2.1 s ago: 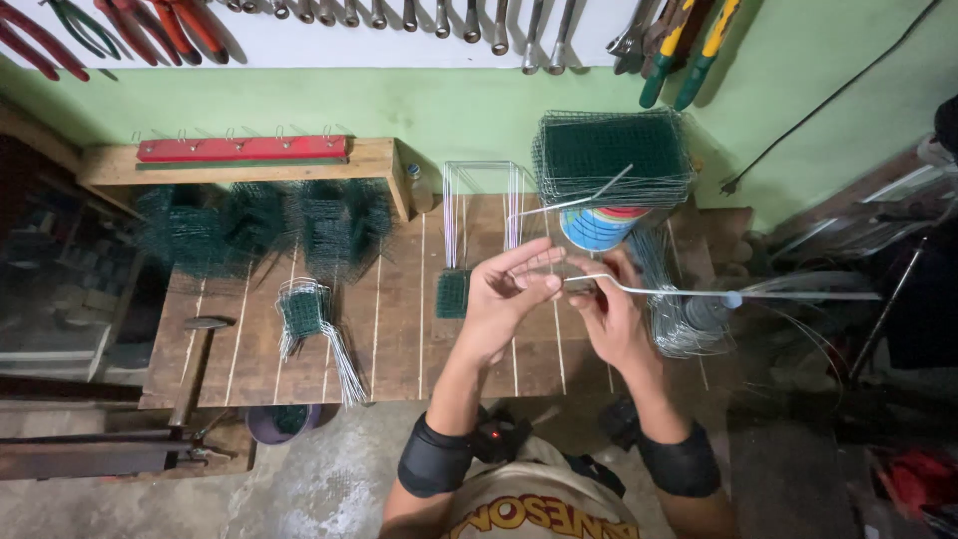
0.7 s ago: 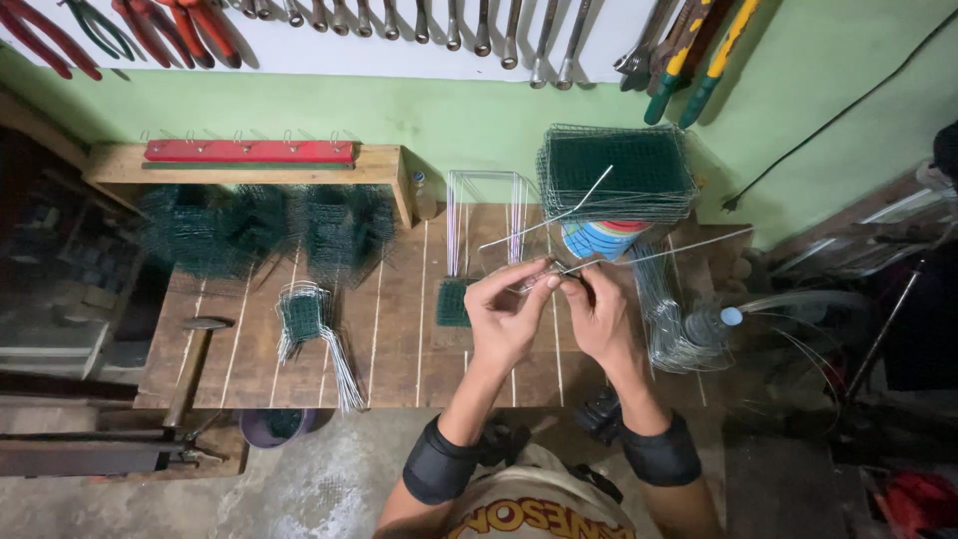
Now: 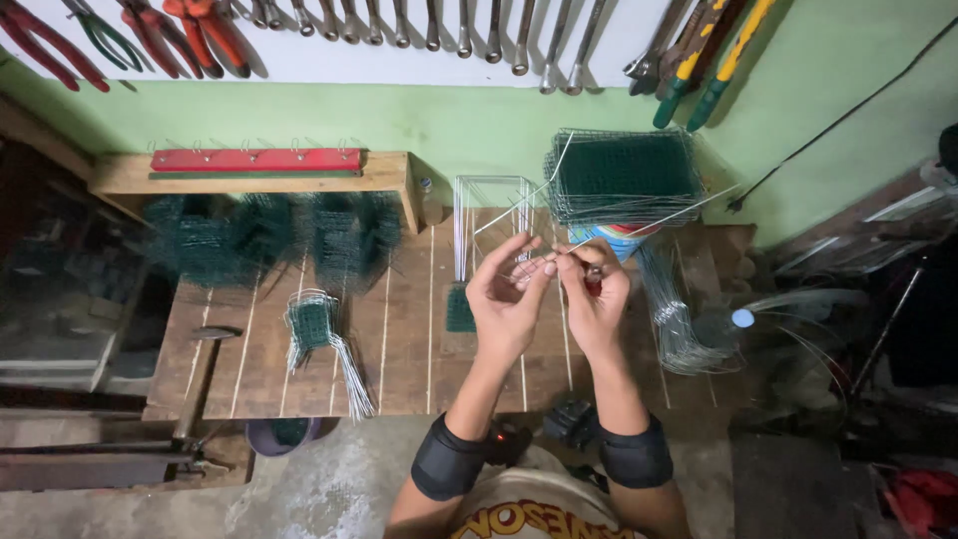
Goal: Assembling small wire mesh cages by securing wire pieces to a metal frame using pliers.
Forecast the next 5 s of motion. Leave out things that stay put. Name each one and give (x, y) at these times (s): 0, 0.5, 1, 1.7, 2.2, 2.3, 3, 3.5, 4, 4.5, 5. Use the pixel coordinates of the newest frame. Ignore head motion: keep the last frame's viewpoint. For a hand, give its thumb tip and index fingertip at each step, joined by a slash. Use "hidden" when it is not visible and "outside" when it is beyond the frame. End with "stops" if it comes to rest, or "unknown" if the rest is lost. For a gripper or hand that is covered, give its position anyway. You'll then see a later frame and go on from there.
bent silver wire frame: (557, 240) (519, 253) (487, 214) (509, 220) (489, 214) (490, 214) (490, 223) (477, 213) (478, 220) (483, 262) (491, 234)
small wire mesh panel: (536, 264) (492, 253) (480, 206) (489, 217) (481, 214) (482, 214) (484, 223) (480, 222) (481, 220) (486, 263) (486, 265)
red-handled long-nose pliers: (590, 271) (564, 255) (548, 244) (566, 255) (553, 258) (554, 258) (565, 257) (519, 266) (522, 270) (524, 275) (526, 280)
left hand: (547, 270)/(524, 234) (472, 260)/(467, 222) (475, 243)/(455, 205) (492, 265)/(480, 221) (484, 257)/(470, 228) (487, 256)/(474, 237) (463, 271)/(466, 238) (471, 261)/(469, 231) (474, 265)/(471, 235) (468, 281)/(487, 259) (474, 285)/(478, 241)
right hand: (563, 258)/(560, 255) (534, 255)/(540, 260) (529, 243)/(519, 249) (543, 240)/(535, 257) (533, 241)/(533, 249) (533, 240)/(538, 255) (544, 244)/(545, 258) (522, 269)/(514, 265) (504, 270)/(500, 277) (512, 272)/(516, 296) (492, 285)/(506, 262)

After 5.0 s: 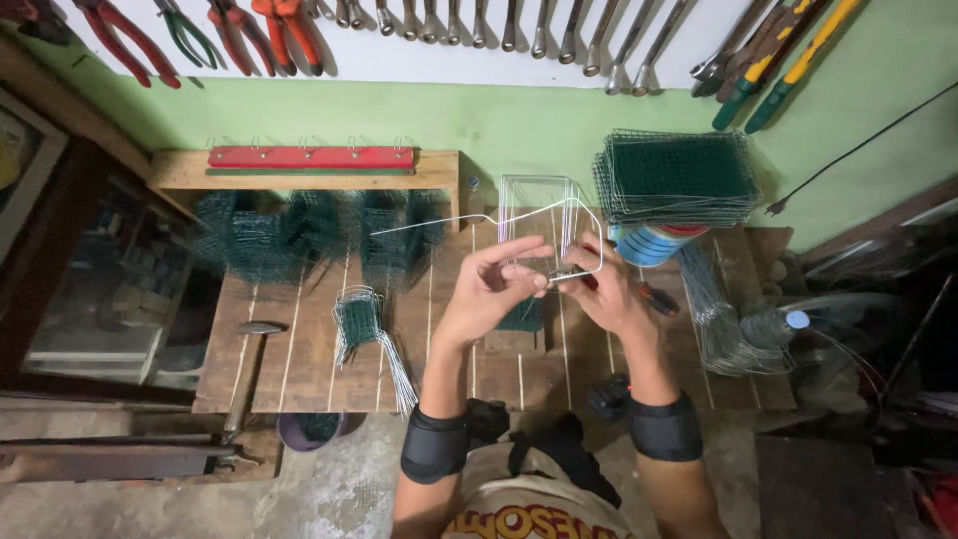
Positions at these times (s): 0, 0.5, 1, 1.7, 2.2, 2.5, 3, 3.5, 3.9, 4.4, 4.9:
bent silver wire frame: (554, 232) (556, 235) (528, 232) (554, 238) (552, 229) (538, 228) (550, 233) (545, 220) (556, 224) (555, 231) (563, 223)
small wire mesh panel: (548, 264) (553, 264) (540, 239) (545, 260) (544, 255) (536, 249) (544, 240) (542, 220) (545, 217) (543, 228) (551, 225)
red-handled long-nose pliers: (587, 279) (588, 279) (586, 267) (583, 248) (588, 254) (583, 267) (607, 277) (605, 253) (613, 259) (617, 269) (625, 270)
left hand: (538, 283)/(542, 239) (547, 283)/(550, 239) (539, 265)/(538, 236) (540, 281)/(546, 233) (540, 280)/(535, 225) (539, 275)/(535, 228) (548, 274)/(539, 226) (532, 264)/(530, 199) (527, 274)/(538, 232) (540, 281)/(534, 256) (548, 263)/(516, 272)
right hand: (554, 283)/(564, 260) (557, 288)/(567, 256) (554, 274)/(562, 283) (557, 290)/(562, 260) (554, 287)/(574, 265) (552, 281)/(576, 269) (581, 263)/(599, 261) (596, 257)/(579, 252) (588, 256)/(590, 270) (590, 261)/(588, 272) (600, 262)/(601, 274)

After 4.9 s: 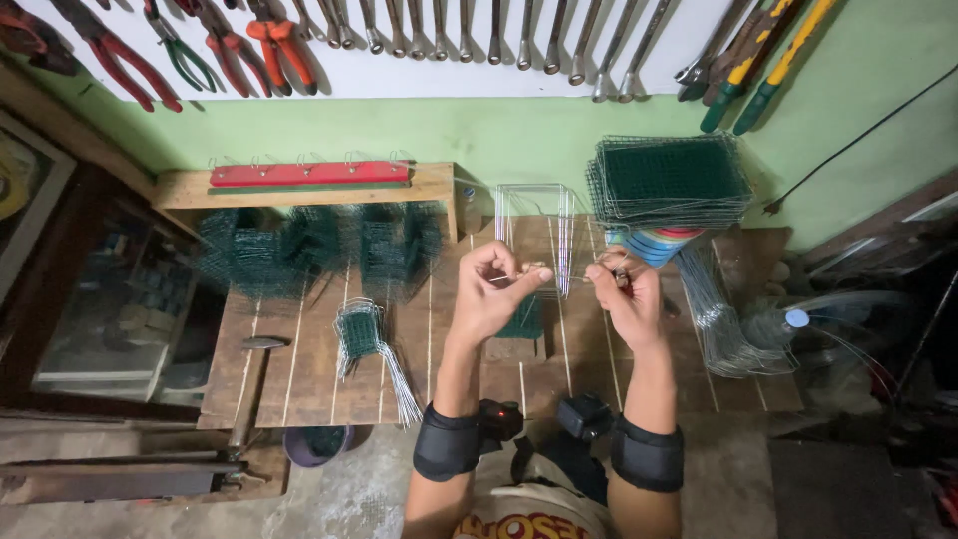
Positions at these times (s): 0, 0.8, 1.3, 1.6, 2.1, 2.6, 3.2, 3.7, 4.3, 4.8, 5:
bent silver wire frame: (557, 232) (584, 233) (584, 229) (583, 228) (587, 226) (562, 224) (559, 223) (564, 223) (556, 224) stops
small wire mesh panel: (545, 234) (569, 237) (569, 234) (568, 232) (556, 224) (541, 221) stops
red-handled long-nose pliers: (620, 277) (629, 275) (629, 275) (624, 274) (625, 268) (607, 272) (599, 275) (603, 273) (592, 279) stops
left hand: (543, 272)/(511, 281) (550, 272)/(547, 248) (551, 268)/(546, 243) (537, 256)/(539, 240) (556, 276)/(534, 214) (553, 269)/(549, 243) (542, 266)/(543, 237) (552, 267)/(555, 237) stops
right hand: (595, 269)/(597, 281) (601, 261)/(599, 273) (604, 261)/(601, 275) (598, 259)/(603, 275) (600, 256)/(596, 272) (580, 259)/(581, 278) (574, 261)/(579, 281) (577, 257)/(587, 281) (575, 255)/(580, 269) (573, 258)/(568, 273) (572, 260)/(568, 276)

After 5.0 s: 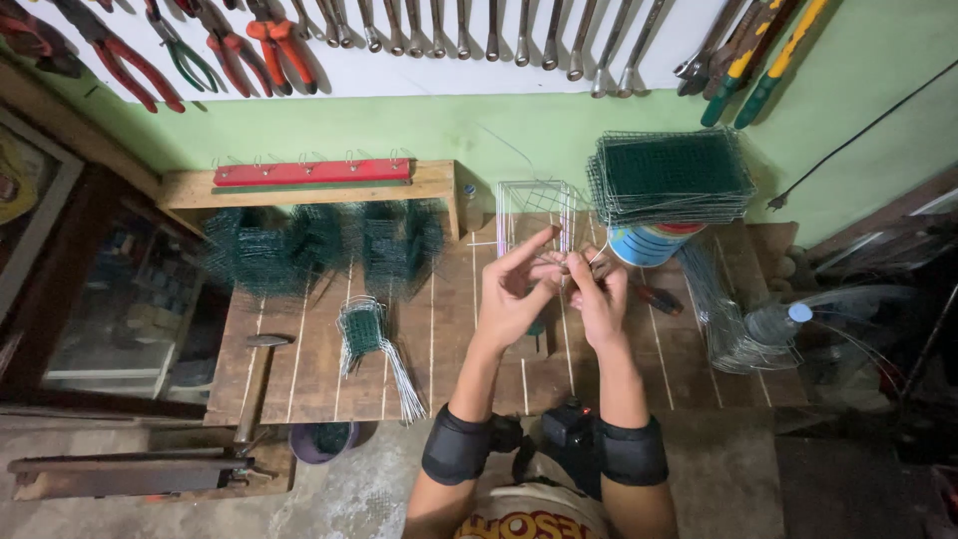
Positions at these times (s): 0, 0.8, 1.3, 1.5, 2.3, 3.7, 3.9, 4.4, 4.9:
bent silver wire frame: (557, 219) (562, 291) (582, 233) (575, 230) (564, 231) (540, 238) (535, 237) (534, 235) (526, 236)
small wire mesh panel: (542, 217) (546, 265) (555, 222) (551, 220) (544, 220) (525, 223) stops
red-handled long-nose pliers: (596, 271) (615, 270) (625, 279) (618, 280) (605, 277) (593, 281) (592, 278) (584, 275) (579, 278)
left hand: (558, 276)/(553, 230) (519, 255)/(517, 215) (549, 275)/(523, 223) (547, 265)/(549, 237) (532, 264)/(531, 239) (517, 257)/(509, 234) (533, 269)/(514, 222) (530, 273)/(515, 216) (531, 264)/(505, 220)
right hand: (573, 257)/(569, 273) (588, 263)/(580, 272) (632, 242)/(620, 254) (623, 245)/(611, 256) (608, 244)/(590, 256) (579, 256)/(577, 266) (581, 252)/(569, 265) (575, 251)/(560, 264) (565, 254)/(554, 268)

